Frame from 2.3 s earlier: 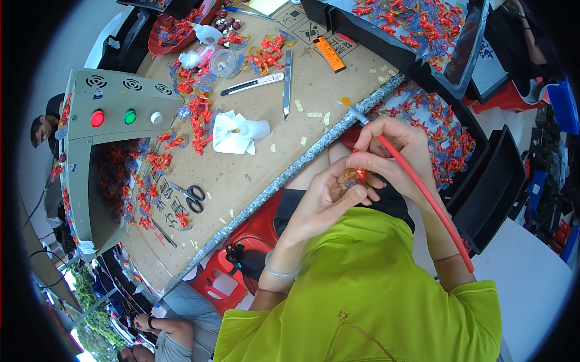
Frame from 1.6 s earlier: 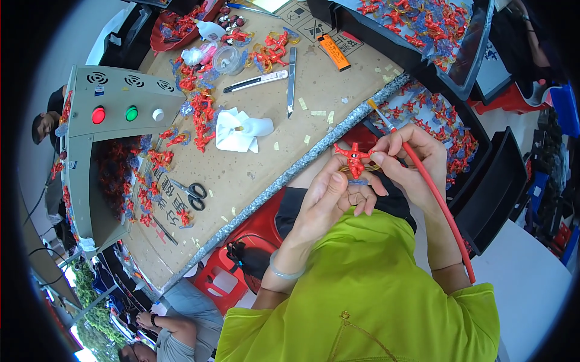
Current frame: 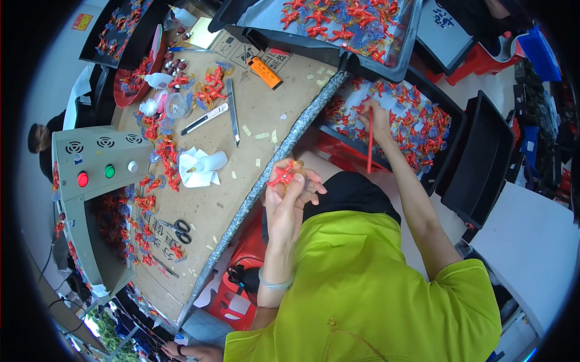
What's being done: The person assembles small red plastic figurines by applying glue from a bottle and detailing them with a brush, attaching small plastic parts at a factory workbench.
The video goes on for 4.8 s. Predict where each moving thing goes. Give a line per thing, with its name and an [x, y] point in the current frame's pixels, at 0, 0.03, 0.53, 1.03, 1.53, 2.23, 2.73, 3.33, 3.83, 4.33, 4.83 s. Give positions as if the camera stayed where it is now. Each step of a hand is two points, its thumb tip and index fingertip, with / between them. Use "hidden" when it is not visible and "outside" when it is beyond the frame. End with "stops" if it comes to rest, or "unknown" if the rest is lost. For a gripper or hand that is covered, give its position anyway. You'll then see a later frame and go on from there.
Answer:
red-handled paintbrush: [371, 138] [374, 138] [391, 186] [377, 180] [383, 186] [401, 124] [375, 163] [350, 189] [352, 171] [383, 164] [397, 190]
red figurine with blue and amber base: [286, 176] [288, 176] [312, 188] [270, 202] [263, 207] [265, 208] [271, 206] [293, 209] [263, 206] [269, 209] [274, 211]
red figurine with blue and amber base: hidden hidden [345, 160] [286, 167] [281, 170] [291, 180] [286, 173] [294, 173] [289, 171] [289, 169] [285, 173]
left hand: [300, 174]/[299, 163] [302, 171]/[300, 158] [341, 183]/[332, 169] [305, 183]/[273, 177] [297, 188]/[261, 183] [305, 197]/[266, 185] [302, 189]/[266, 186] [308, 186]/[280, 189] [297, 195]/[274, 184] [300, 189]/[269, 187] [299, 189]/[264, 192]
right hand: [360, 116]/[366, 111] [361, 117]/[368, 112] [363, 171]/[382, 164] [344, 181]/[327, 154] [306, 179]/[304, 173] [326, 142]/[317, 146] [324, 149]/[313, 145] [293, 171]/[297, 164] [306, 164]/[307, 155] [306, 181]/[302, 174] [309, 191]/[309, 180]

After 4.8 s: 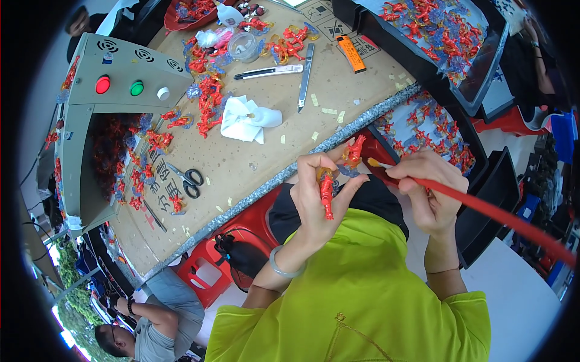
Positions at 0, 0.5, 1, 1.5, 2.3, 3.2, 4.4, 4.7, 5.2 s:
red-handled paintbrush: [471, 202] [466, 223] [469, 101] outside [358, 225] [373, 187] [371, 171] [368, 173] [381, 176]
red figurine with blue and amber base: [326, 189] [329, 194] [279, 202] [222, 203] [245, 197] [259, 212] [245, 192] [253, 189] [260, 188]
red figurine with blue and amber base: [353, 155] [356, 157] [312, 164] [233, 164] [263, 158] [270, 165] [277, 150] [287, 148] [299, 150]
left hand: [356, 175]/[327, 165] [365, 175]/[335, 171] [331, 189]/[282, 180] [248, 183]/[221, 183] [286, 177]/[240, 175] [292, 177]/[246, 189] [253, 168]/[260, 169] [264, 164]/[270, 167] [277, 168]/[277, 168]
right hand: [393, 179]/[395, 169] [389, 181]/[390, 175] [395, 94]/[387, 93] [243, 32]/[258, 27] [273, 201]/[277, 180] [303, 191]/[303, 168] [323, 155]/[319, 143] [312, 149]/[317, 135] [329, 147]/[339, 145]

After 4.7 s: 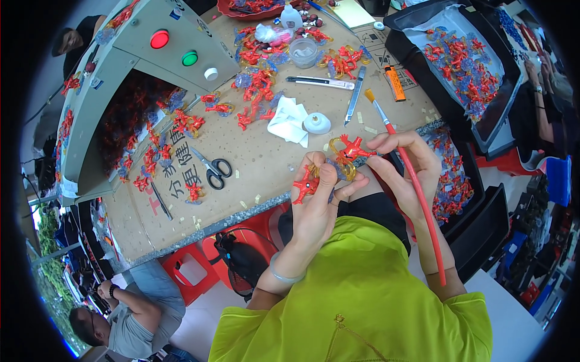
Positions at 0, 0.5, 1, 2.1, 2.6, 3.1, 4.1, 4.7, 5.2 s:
red-handled paintbrush: [417, 185] [425, 188] [427, 173] [433, 196] [433, 193] [437, 193] [436, 198] [449, 193] [456, 217]
red figurine with blue and amber base: [307, 186] [315, 186] [332, 186] [336, 192] [336, 191] [342, 189] hidden hidden hidden
red figurine with blue and amber base: [351, 154] [360, 158] [373, 179] [374, 168] [373, 168] [378, 166] hidden hidden hidden
red figurine with blue and amber base: hidden hidden hidden hidden hidden hidden hidden [446, 158] [436, 188]
left hand: [325, 164]/[327, 168] [336, 169]/[334, 170] [346, 176]/[376, 165] [383, 191]/[347, 175] [383, 191]/[344, 174] [388, 190]/[351, 172] [463, 136]/[453, 104] [418, 185]/[414, 165] [441, 197]/[442, 190]
right hand: [373, 158]/[381, 147] [386, 160]/[396, 159] [394, 166]/[410, 173] [397, 168]/[413, 174] [396, 167]/[411, 170] [401, 167]/[414, 170] [439, 176]/[444, 177] [445, 166]/[452, 170] [448, 201]/[443, 198]

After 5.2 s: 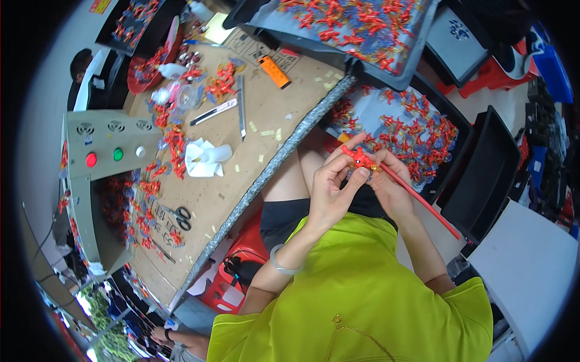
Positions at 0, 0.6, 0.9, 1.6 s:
red-handled paintbrush: [404, 185] [400, 185] [394, 180] [404, 151]
red figurine with blue and amber base: [360, 161] [306, 156] [291, 163] [240, 200]
left hand: [368, 170]/[371, 160] [321, 172]/[316, 148] [307, 179]/[302, 157] [238, 220]/[252, 187]
right hand: [382, 171]/[379, 168] [357, 188]/[353, 156] [322, 183]/[323, 168] [367, 143]/[350, 138]

